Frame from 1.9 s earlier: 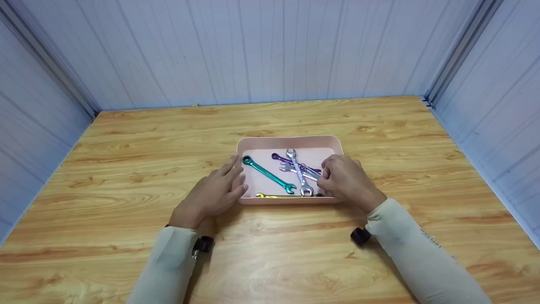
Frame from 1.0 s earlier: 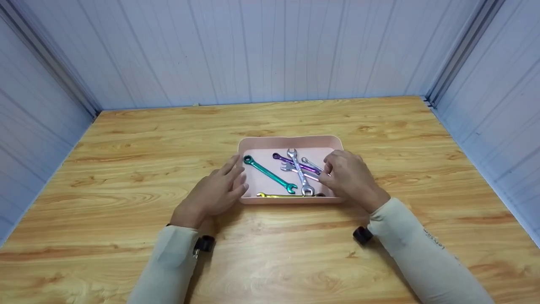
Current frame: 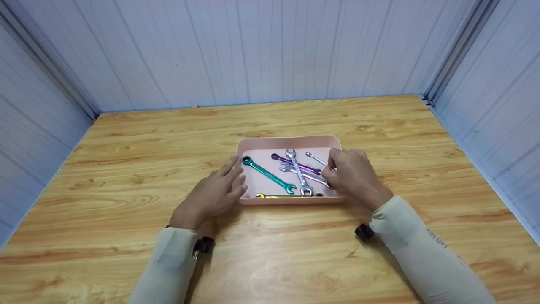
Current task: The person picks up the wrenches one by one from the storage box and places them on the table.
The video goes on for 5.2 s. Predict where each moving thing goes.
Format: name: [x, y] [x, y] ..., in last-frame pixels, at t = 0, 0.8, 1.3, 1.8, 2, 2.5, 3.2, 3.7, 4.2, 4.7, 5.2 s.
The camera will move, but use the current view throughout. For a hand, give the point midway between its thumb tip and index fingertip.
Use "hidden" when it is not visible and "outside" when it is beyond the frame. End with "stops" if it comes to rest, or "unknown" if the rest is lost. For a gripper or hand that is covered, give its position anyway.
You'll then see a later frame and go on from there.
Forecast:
small silver combination wrench: [324, 164] [330, 158] [338, 152] [347, 147] [349, 147] [355, 147] [362, 146] [366, 146] [373, 146] [377, 148] [383, 149]
right hand: [327, 167] [334, 161] [342, 156] [350, 152] [353, 152] [358, 151] [364, 149] [369, 150] [374, 149] [377, 150] [382, 151]

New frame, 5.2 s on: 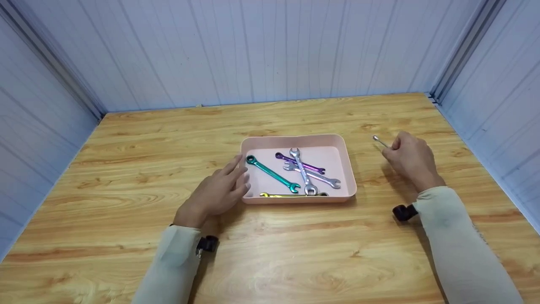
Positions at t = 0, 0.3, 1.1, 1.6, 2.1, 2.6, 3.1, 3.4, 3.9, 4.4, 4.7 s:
small silver combination wrench: [388, 148] [391, 149] [397, 155] [397, 158] [397, 159] [397, 160] [397, 160] [397, 160] [397, 162] hidden hidden
right hand: [387, 150] [389, 151] [395, 155] [396, 160] [399, 163] [399, 164] [399, 164] [399, 166] [394, 159] [380, 159] [369, 154]

